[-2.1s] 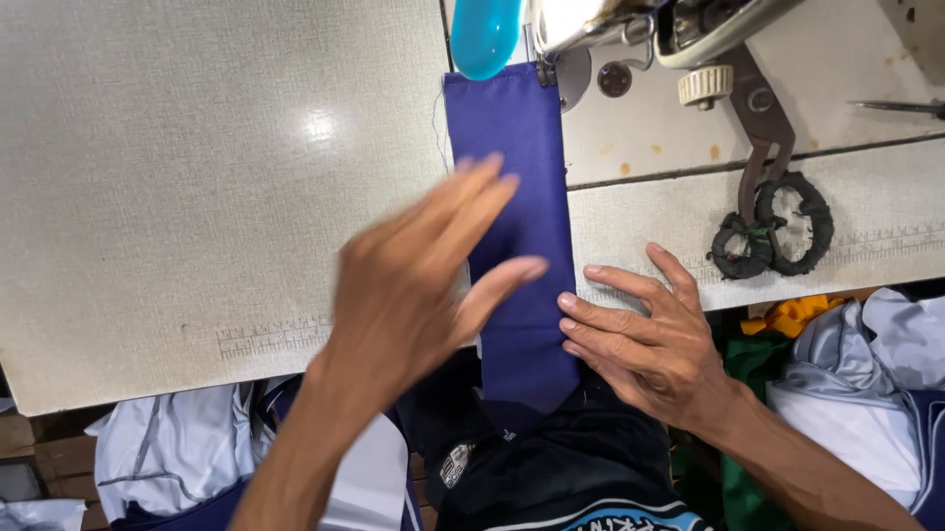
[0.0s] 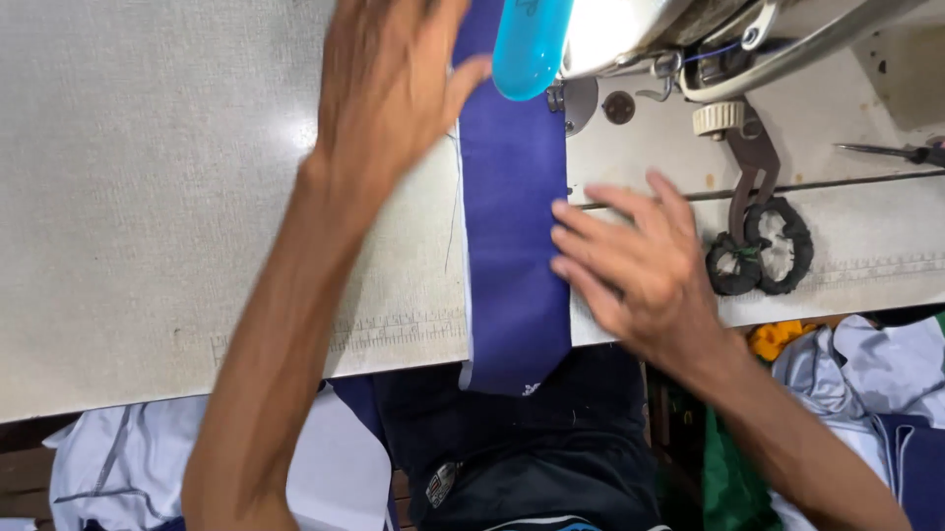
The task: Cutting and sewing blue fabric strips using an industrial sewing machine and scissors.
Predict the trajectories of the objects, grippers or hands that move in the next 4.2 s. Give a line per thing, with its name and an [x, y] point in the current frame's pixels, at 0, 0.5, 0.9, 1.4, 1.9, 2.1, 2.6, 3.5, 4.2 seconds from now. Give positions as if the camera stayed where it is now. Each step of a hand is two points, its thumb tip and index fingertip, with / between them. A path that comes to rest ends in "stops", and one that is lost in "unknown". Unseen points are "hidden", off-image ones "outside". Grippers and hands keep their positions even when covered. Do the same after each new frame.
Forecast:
blue fabric strip with white logo: [515, 199] [517, 221] [521, 224] [529, 249] [526, 256] [522, 258] [519, 257] [521, 225] [522, 188]
right hand: [551, 259]/[553, 232] [561, 348]/[562, 340] [556, 349]/[564, 341] [584, 392]/[592, 388] [562, 426]/[562, 424] [556, 422]/[565, 434] [555, 358]/[568, 303] [569, 372]/[569, 349] [568, 367]/[566, 340]

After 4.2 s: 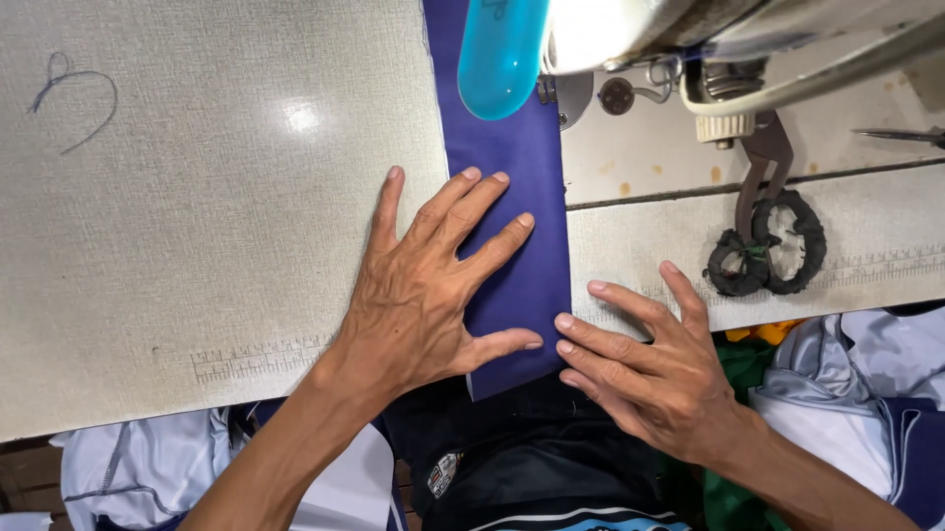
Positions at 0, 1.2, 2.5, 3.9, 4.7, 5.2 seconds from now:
blue fabric strip with white logo: [509, 184] [506, 156] [505, 185] [508, 144] [479, 86] [463, 42]
left hand: [544, 342]/[527, 220] [527, 137]/[498, 15] [483, 302]/[477, 256] [531, 267]/[525, 195] [520, 138]/[512, 69] [512, 137]/[529, 125]
right hand: [562, 373]/[558, 348] [544, 190]/[548, 151] [575, 307]/[566, 305] [585, 304]/[561, 290] [573, 167]/[549, 161] [600, 149]/[556, 137]

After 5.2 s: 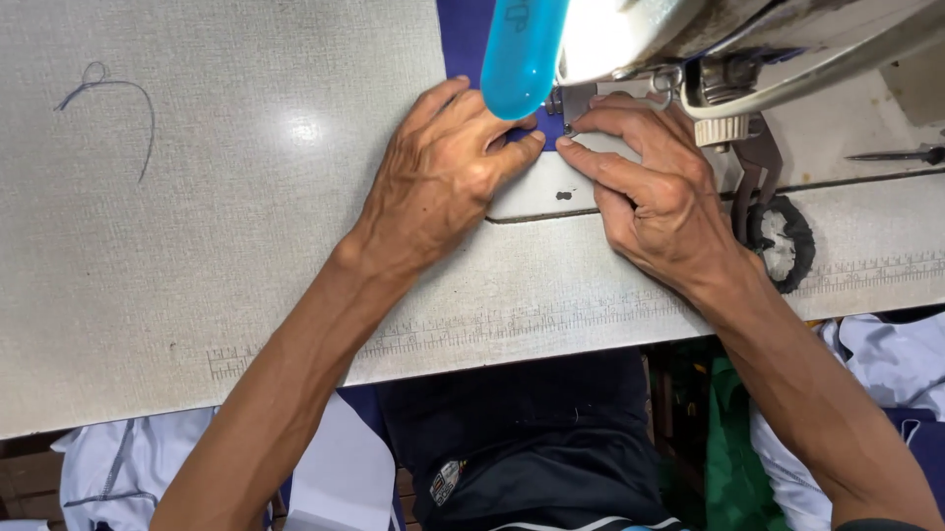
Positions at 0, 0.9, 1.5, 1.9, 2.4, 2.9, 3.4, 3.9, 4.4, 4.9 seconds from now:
blue fabric strip with white logo: [472, 56] [465, 17] [459, 18] [460, 21] [421, 72] [299, 114] [275, 107] [291, 169] [285, 162] [268, 112]
left hand: [518, 144]/[534, 133] [507, 101]/[514, 117] [503, 93]/[519, 107] [492, 115]/[517, 93] [561, 234]/[556, 175] [550, 242]/[551, 182] [546, 169]/[544, 135] [531, 182]/[542, 141] [532, 178]/[542, 132] [530, 129]/[516, 125]
right hand: [600, 156]/[560, 144] [614, 150]/[569, 121] unknown

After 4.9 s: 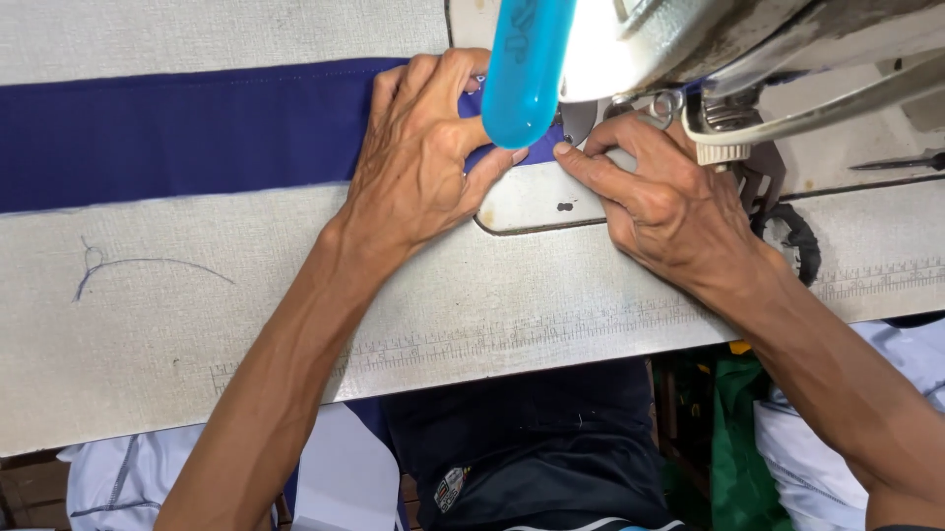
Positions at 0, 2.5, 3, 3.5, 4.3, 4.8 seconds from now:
blue fabric strip with white logo: [266, 130] [235, 138] [521, 248] stops
left hand: [529, 142]/[515, 138] [306, 171]/[266, 99] [539, 431]/[528, 383] [485, 338]/[467, 341] [525, 290]/[498, 153] [531, 336]/[520, 160]

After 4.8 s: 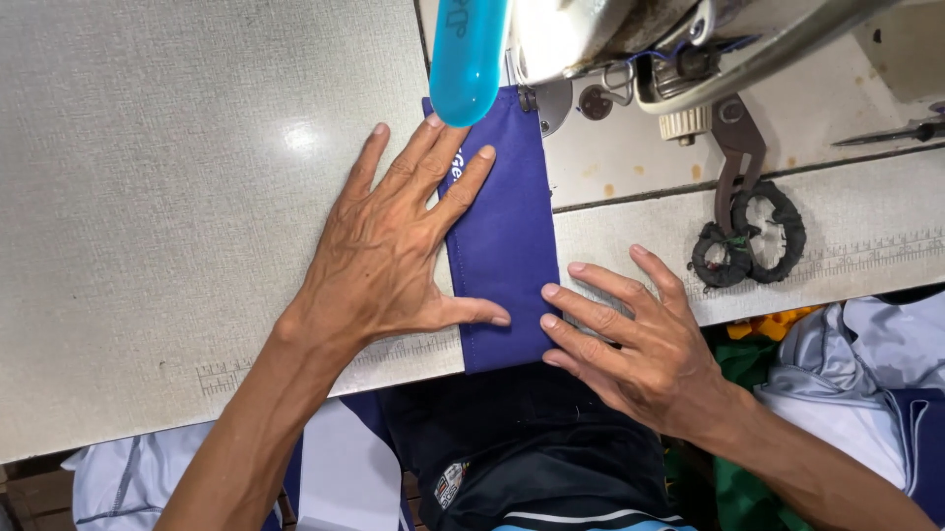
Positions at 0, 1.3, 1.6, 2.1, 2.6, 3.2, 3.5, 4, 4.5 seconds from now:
blue fabric strip with white logo: [498, 236] [492, 205] [502, 194] [491, 190] [489, 191] [500, 209] [503, 196] [490, 174] [463, 138]
left hand: [513, 328]/[492, 151] [520, 229]/[464, 79] [546, 369]/[513, 205] [529, 332]/[498, 159] [521, 235]/[484, 37] [547, 328]/[512, 187] [545, 345]/[509, 195] [532, 304]/[498, 150] [519, 203]/[483, 13]
right hand: [545, 354]/[543, 323] [541, 311]/[540, 269] [556, 365]/[551, 341] [541, 322]/[538, 299] [530, 220]/[530, 189] [566, 376]/[554, 371] [563, 379]/[553, 373] [550, 339]/[545, 331] [526, 234]/[527, 218]

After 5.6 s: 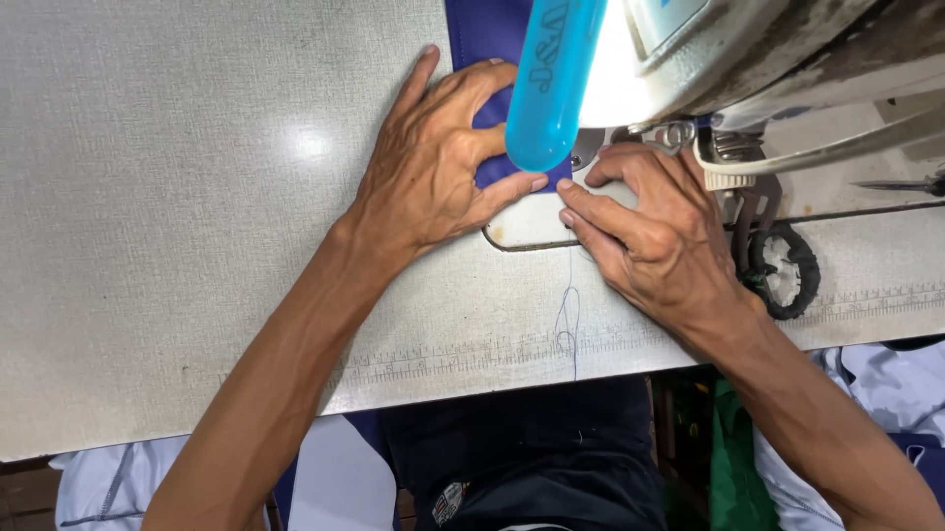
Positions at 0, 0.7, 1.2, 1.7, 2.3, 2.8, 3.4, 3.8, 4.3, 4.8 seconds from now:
blue fabric strip with white logo: [495, 103] [501, 22] [277, 101] [269, 198] [353, 271] [392, 271] [408, 297] [404, 299] [405, 295] [422, 309]
large scissors with black wrapped handles: [754, 207] [754, 207] [753, 304] [528, 412] [573, 429] [600, 477] [574, 482] [570, 477] [584, 470] [589, 484]
left hand: [549, 178]/[541, 139] [532, 53]/[542, 7] [326, 126]/[280, 40] [410, 271]/[346, 199] [425, 469]/[400, 437] [491, 414]/[508, 421] [498, 408]/[517, 417] [497, 410]/[512, 439] [499, 411]/[520, 421] [521, 446]/[539, 463]
right hand: [564, 206]/[561, 188] [749, 285]/[776, 248] [757, 415]/[752, 399] [587, 522]/[586, 496] [575, 521]/[608, 517] outside outside outside outside outside

